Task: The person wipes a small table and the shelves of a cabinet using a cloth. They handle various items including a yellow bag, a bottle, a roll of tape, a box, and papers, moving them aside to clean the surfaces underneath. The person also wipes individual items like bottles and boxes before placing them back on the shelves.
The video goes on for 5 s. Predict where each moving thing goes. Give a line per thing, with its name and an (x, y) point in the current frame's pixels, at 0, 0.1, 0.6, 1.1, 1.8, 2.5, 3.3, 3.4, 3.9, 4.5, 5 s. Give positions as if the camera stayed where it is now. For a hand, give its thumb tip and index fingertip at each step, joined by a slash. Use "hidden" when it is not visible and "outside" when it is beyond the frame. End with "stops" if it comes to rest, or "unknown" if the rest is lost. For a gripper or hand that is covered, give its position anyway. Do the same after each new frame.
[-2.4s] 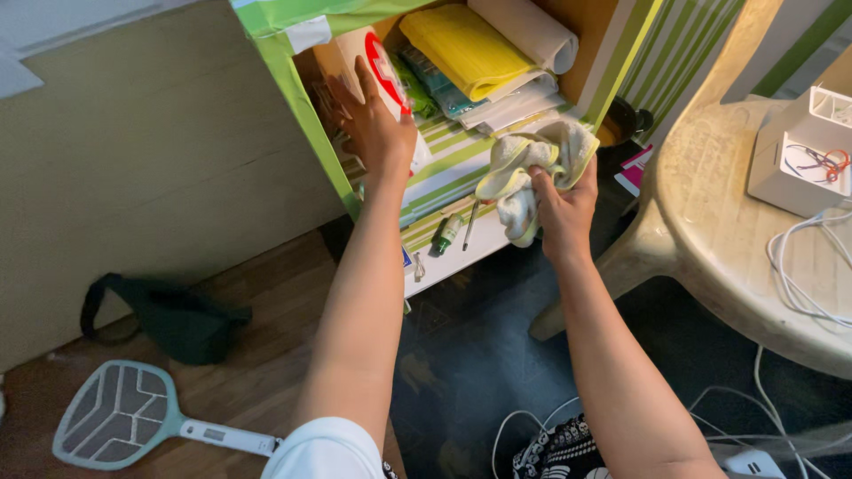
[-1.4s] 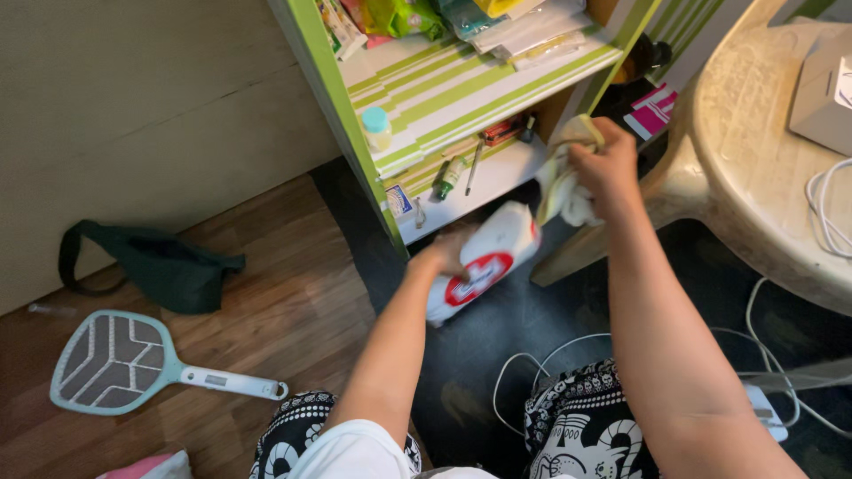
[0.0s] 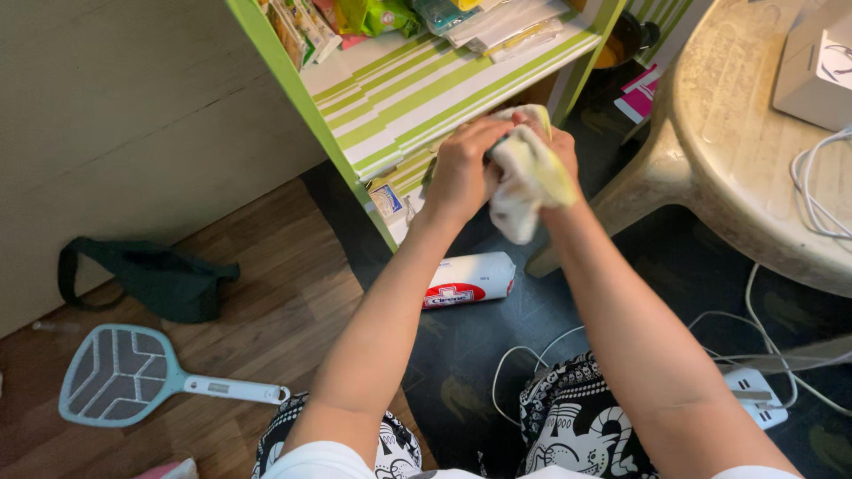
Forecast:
white cloth with yellow trim: (527, 170) (547, 177) (546, 149) (545, 164) (523, 188) (537, 224) (532, 193) (532, 186) (533, 167) (697, 174) (668, 154)
white cotton roll pack with red logo: (455, 282) (455, 282) (455, 282) (455, 282) (455, 282) (455, 282) (425, 271) (412, 283) (429, 285) stops
small bottle with blue cap: (494, 150) (503, 161) (490, 133) (509, 166) (487, 182) (513, 291) stops
left hand: (500, 159)/(510, 123) (509, 171)/(518, 134) (500, 147)/(487, 112) (509, 181)/(512, 151) (512, 192)/(502, 154) (511, 293)/(516, 289) (463, 272)/(480, 253) (458, 284)/(466, 258) (541, 221)/(539, 190) (635, 197)/(624, 128) (669, 142)/(670, 88)
right hand: (523, 118)/(511, 122) (529, 123)/(517, 127) (572, 110)/(550, 103) (528, 128)/(521, 130) (517, 151)/(514, 162) (524, 205)/(525, 203) (540, 169)/(530, 172) (546, 160)/(537, 162) (543, 163)/(549, 139) (746, 123)/(748, 120) (757, 75)/(777, 82)

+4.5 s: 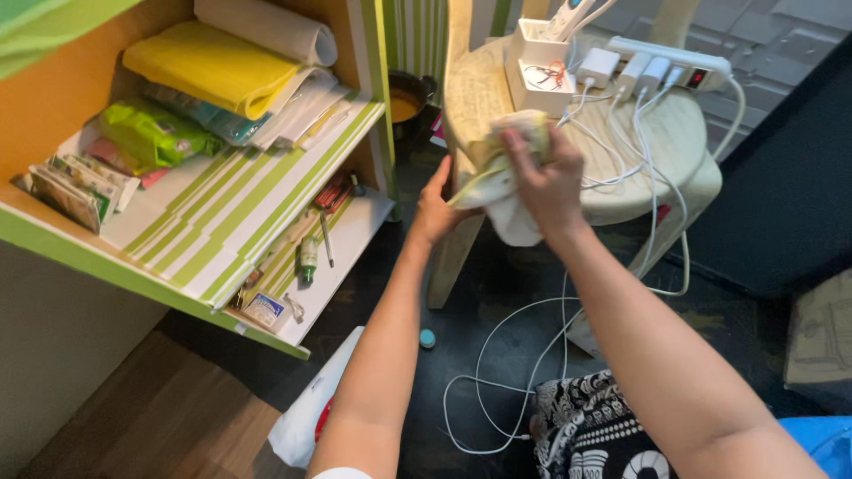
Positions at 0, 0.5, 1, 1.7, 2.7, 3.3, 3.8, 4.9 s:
white cloth with yellow trim: (503, 180) (481, 168) (455, 171) (448, 163) (410, 111) (398, 100) (393, 71) (385, 148)
white desk organizer box: (541, 69) (541, 69) (541, 58) (546, 51) (531, 50) stops
rolled white paper: (266, 27) (266, 27) (266, 27) (266, 27) (267, 5) (240, 20) (352, 119) (346, 212)
left hand: (484, 208)/(449, 155) (477, 159)/(455, 118) (452, 164)/(434, 127) (441, 152)/(421, 114) (332, 32)/(296, 22) (227, 61)/(235, 75) (361, 212)/(339, 171) (379, 255)/(376, 226)
right hand: (512, 130)/(516, 125) (517, 83)/(535, 82) (519, 87)/(583, 31) (549, 92)/(589, 41) (416, 88)/(405, 85) (410, 81)/(400, 65) (403, 71)/(346, 71) (352, 136)/(347, 124)

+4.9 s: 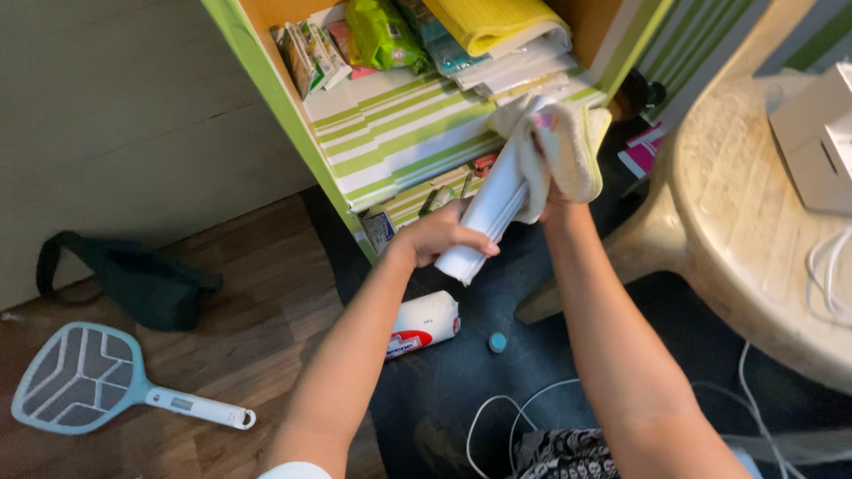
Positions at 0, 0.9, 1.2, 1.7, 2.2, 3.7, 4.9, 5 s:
white cloth with yellow trim: (559, 149) (537, 114) (543, 145) (555, 151) (509, 155) (546, 139) (519, 170) (514, 172)
rolled white paper: (495, 197) (466, 237) (474, 318) (477, 337) (462, 328) stops
green wet wipes pack: (383, 35) (383, 35) (387, 38) (391, 44) (395, 48) (499, 123) (479, 267) (476, 293)
left hand: (491, 250)/(500, 219) (475, 279)/(458, 248) (464, 351)/(456, 320) (491, 327)/(475, 307) (407, 75)/(392, 36) (494, 206)/(475, 139) (464, 289)/(468, 271) (463, 308)/(467, 293)
right hand: (535, 121)/(535, 106) (550, 102)/(536, 86) (556, 128)/(557, 111) (568, 131)/(561, 120) (513, 139)/(517, 117) (537, 112)/(538, 75) (535, 132)/(529, 133) (537, 132)/(526, 134)

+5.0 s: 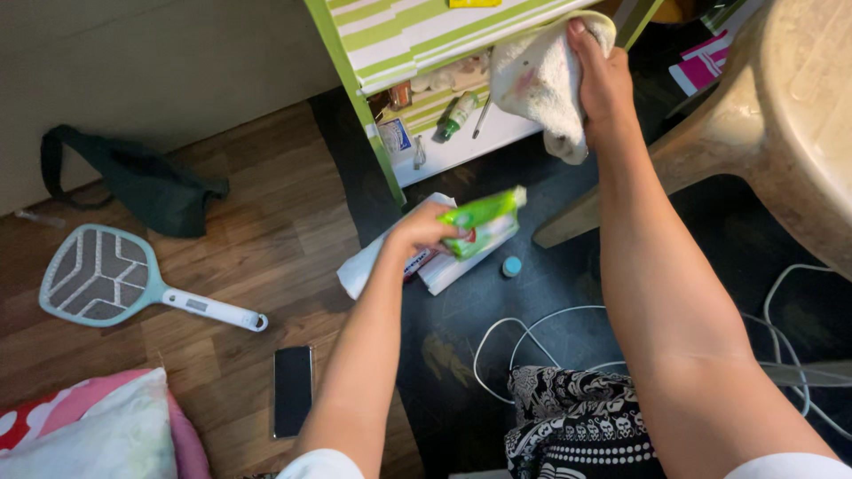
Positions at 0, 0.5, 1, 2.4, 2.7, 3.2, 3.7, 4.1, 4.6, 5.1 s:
white cloth with yellow trim: (543, 82) (554, 87) (568, 73) (532, 51) (529, 31) (533, 30) (531, 35) (532, 28) (529, 30) (533, 37)
green wet wipes pack: (482, 222) (472, 258) (487, 309) stops
yellow sachet: (474, 4) (474, 4) outside outside outside (509, 2) (511, 1) outside (511, 3) (507, 19)
left hand: (466, 234)/(472, 221) (454, 227)/(449, 217) (484, 54)/outside outside outside outside outside outside outside outside
right hand: (577, 30)/(564, 36) (590, 44)/(577, 51) (600, 47)/(605, 12) (507, 12)/outside (514, 4)/outside (509, 15)/(519, 4) (509, 15)/(519, 1) (508, 14)/(517, 1) (509, 20)/(520, 8) (511, 27)/(519, 5)

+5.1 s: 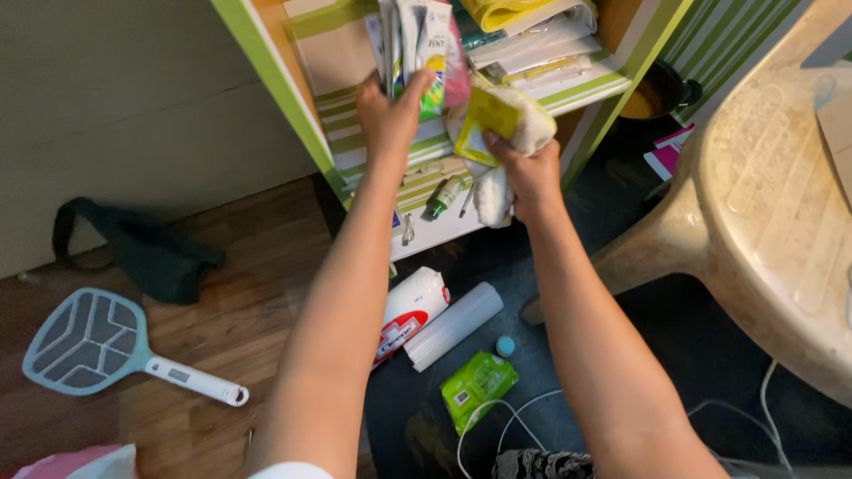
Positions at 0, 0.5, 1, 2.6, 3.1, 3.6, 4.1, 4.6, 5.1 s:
white cloth with yellow trim: (509, 144) (517, 254) (520, 262) (517, 141) (565, 196) (560, 189) (536, 253) (508, 262) (485, 254)
bunch of sachets: (418, 53) (456, 228) (456, 322) (444, 365) stops
folded yellow lined paper: (509, 12) hidden hidden hidden (487, 112) (451, 203) (421, 255) (394, 281) (390, 282)
left hand: (432, 79)/(414, 71) (461, 237)/(464, 212) (458, 329)/(444, 295) unknown
right hand: (487, 136)/(495, 117) (482, 221)/(483, 190) (493, 257)/(510, 245) (516, 148)/(511, 145) (593, 125)/(549, 114) (520, 211)/(509, 175) (494, 231)/(489, 206) (461, 252)/(469, 222) (446, 232)/(478, 216)

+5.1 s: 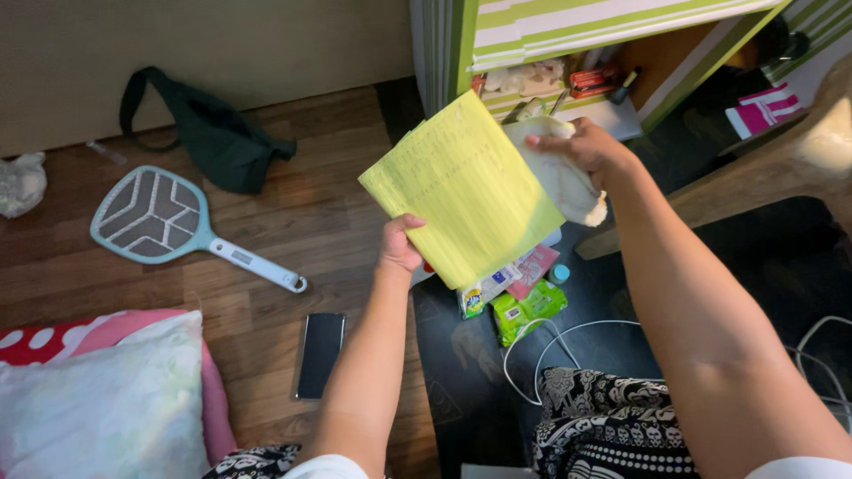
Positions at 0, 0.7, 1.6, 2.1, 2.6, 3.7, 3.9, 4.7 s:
white cloth with yellow trim: (562, 173) (531, 190) (614, 63) (608, 79) (614, 84) (647, 120) (625, 119) (596, 165)
folded yellow lined paper: (461, 189) (372, 206) stops
folded white paper sheet: hidden hidden outside outside outside (533, 8) (532, 12) (570, 112)
left hand: (418, 221)/(430, 198) (356, 217)/(364, 205) (577, 26)/(588, 6) outside (578, 34)/(580, 10) (513, 68)/(478, 20) (502, 83)/(497, 63) (524, 107)/(554, 104)
right hand: (532, 142)/(558, 137) (514, 153)/(535, 157) (656, 15)/(634, 30) (632, 40)/(638, 21) outside (620, 61)/(638, 37) (603, 67)/(620, 25) (666, 21)/(581, 61)

